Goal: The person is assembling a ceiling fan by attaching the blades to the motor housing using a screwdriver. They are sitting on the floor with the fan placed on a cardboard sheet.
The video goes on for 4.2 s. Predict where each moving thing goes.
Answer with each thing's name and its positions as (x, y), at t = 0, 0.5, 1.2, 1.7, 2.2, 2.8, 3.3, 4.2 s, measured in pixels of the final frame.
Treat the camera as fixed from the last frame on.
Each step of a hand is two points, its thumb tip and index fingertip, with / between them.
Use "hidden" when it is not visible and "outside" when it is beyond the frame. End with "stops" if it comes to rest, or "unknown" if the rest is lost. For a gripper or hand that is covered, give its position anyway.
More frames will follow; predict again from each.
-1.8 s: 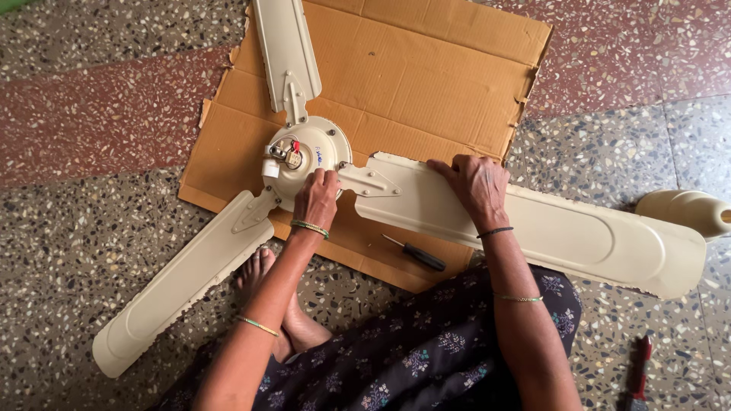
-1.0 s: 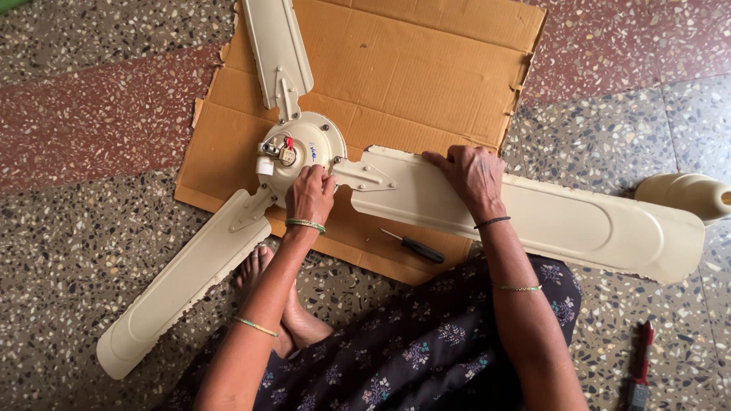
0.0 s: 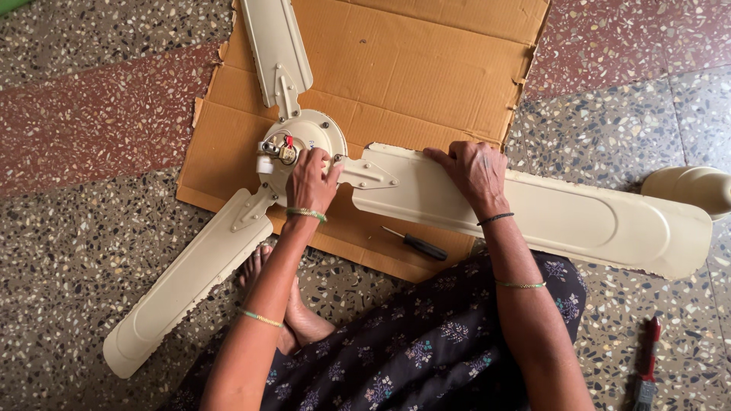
black-handled screwdriver: (419, 244) (419, 244) (419, 244) (419, 244) (419, 244) (419, 244) (382, 220) (297, 166)
cream fan blade: (533, 212) (534, 214) (543, 215) (541, 216) (542, 218) (545, 201) (521, 190) (495, 161)
left hand: (340, 166)/(325, 160) (342, 157)/(333, 158) (332, 166)/(325, 162) (339, 175)/(332, 180) (392, 209)/(394, 226) (377, 186)/(398, 179) (386, 175)/(406, 169) (401, 156)/(427, 154)
right hand: (426, 152)/(456, 169) (426, 152)/(457, 169) (432, 154)/(462, 172) (433, 152)/(462, 169) (434, 152)/(465, 166) (433, 260)/(438, 255) (424, 249)/(416, 230) (303, 168)/(291, 156)

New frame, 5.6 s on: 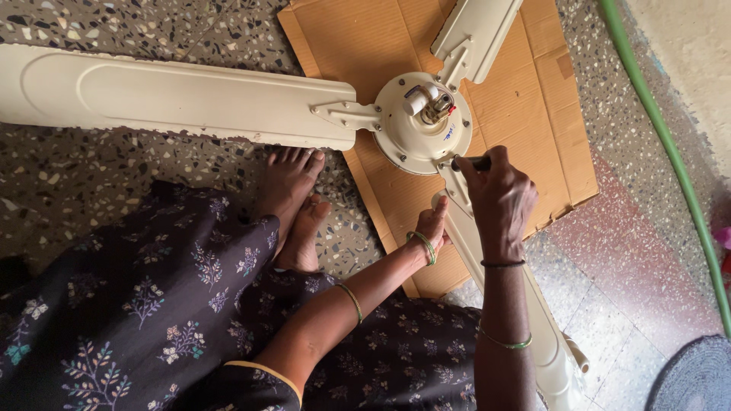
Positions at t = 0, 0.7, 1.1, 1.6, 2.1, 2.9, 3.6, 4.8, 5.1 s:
black-handled screwdriver: (471, 164) (405, 162) (340, 198) (335, 180) (459, 142) (472, 143) (472, 143) (470, 150) (464, 149)
cream fan blade: (477, 257) (480, 254) (513, 278) (512, 280) (524, 282) (528, 281) (533, 280) (489, 257) (493, 256)
left hand: (443, 197)/(452, 212) (444, 197)/(454, 213) (459, 217)/(446, 194) (447, 200)/(455, 215) (450, 198)/(455, 216) (452, 196)/(461, 215) (453, 195)/(463, 214) (451, 196)/(460, 215) (454, 194)/(455, 218)
right hand: (460, 159)/(485, 164) (452, 157)/(454, 157) (364, 183)/(373, 174) (325, 195)/(338, 174) (467, 155)/(466, 136) (480, 148)/(490, 124) (482, 146)/(490, 125) (467, 142)/(494, 151) (462, 143)/(471, 120)

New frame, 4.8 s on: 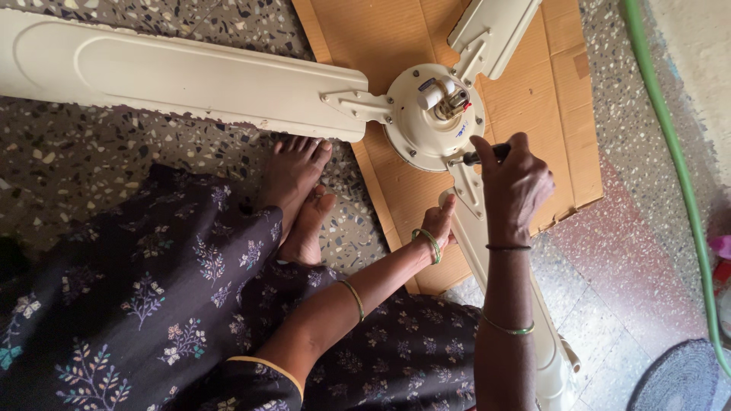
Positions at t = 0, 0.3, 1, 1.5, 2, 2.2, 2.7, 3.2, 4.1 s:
right hand: (478, 145)/(505, 157) (475, 147)/(487, 124) (478, 150)/(490, 128) (477, 141)/(501, 141) (472, 153)/(491, 153) (468, 153)/(495, 147) (471, 145)/(497, 152) (473, 155)/(482, 152) (474, 147)/(496, 143)

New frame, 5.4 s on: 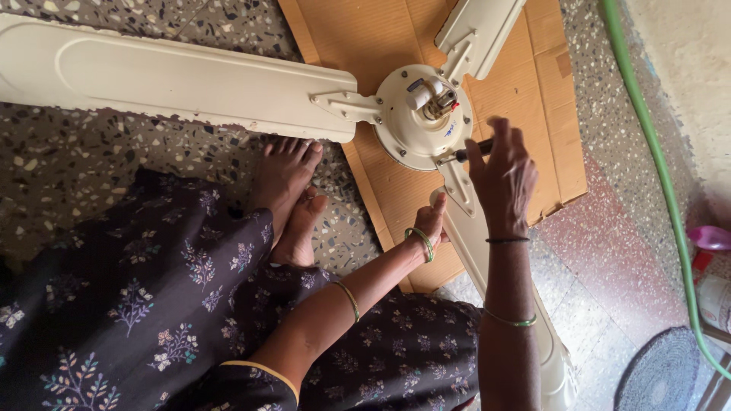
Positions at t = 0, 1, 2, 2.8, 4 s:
right hand: (470, 141)/(489, 134) (452, 159)/(468, 156) (467, 142)/(478, 129) (461, 162)/(468, 150) (460, 167)/(474, 151)

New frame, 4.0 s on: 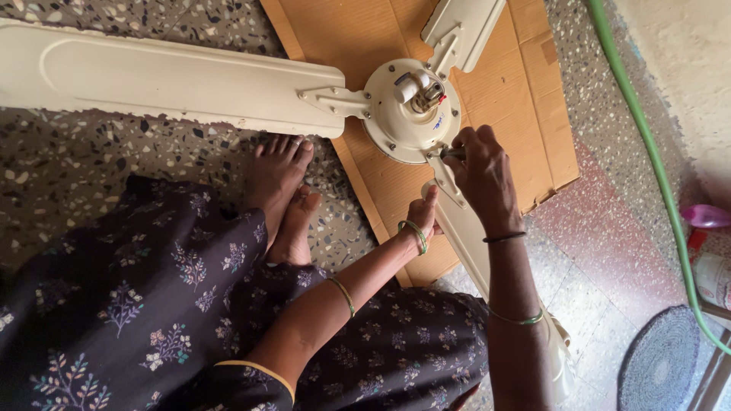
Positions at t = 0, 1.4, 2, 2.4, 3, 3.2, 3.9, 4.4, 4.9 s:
black-handled screwdriver: (452, 153) (454, 150) (455, 151) (452, 157) (450, 160) (458, 161) (451, 161) (455, 162) (457, 170)
cream fan blade: (477, 253) (474, 255) (472, 259) (468, 260) (469, 262) (475, 268) (471, 262) (468, 264) (474, 270)
right hand: (448, 160)/(461, 144) (444, 153)/(458, 143) (445, 154)/(459, 144) (448, 139)/(472, 148) (446, 147)/(468, 156) (451, 161)/(471, 148) (448, 166)/(460, 155) (445, 165)/(456, 159) (457, 175)/(463, 172)

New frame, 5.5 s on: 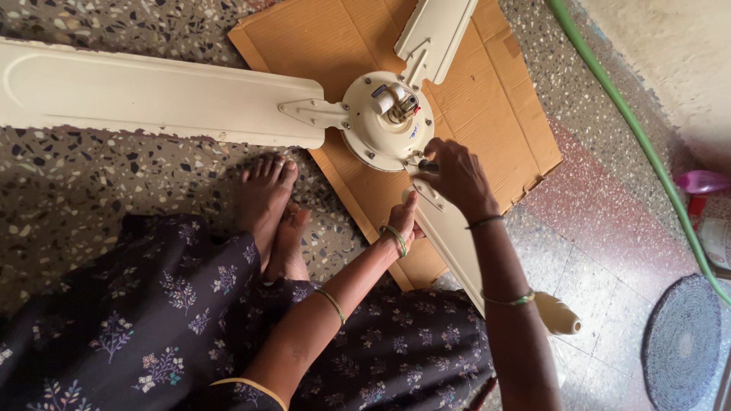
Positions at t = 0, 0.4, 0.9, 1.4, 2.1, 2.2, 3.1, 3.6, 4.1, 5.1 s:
black-handled screwdriver: (428, 167) (430, 166) (446, 158) (432, 160) (414, 155) (416, 153) (422, 161) (419, 165) (423, 165) (426, 165)
right hand: (414, 171)/(432, 158) (430, 153)/(440, 164) (440, 163)/(442, 153) (427, 166)/(429, 153) (414, 160)/(410, 150) (408, 159)/(418, 159) (425, 147)/(434, 165) (416, 172)/(422, 163) (415, 165)/(427, 167) (422, 173)/(432, 156)

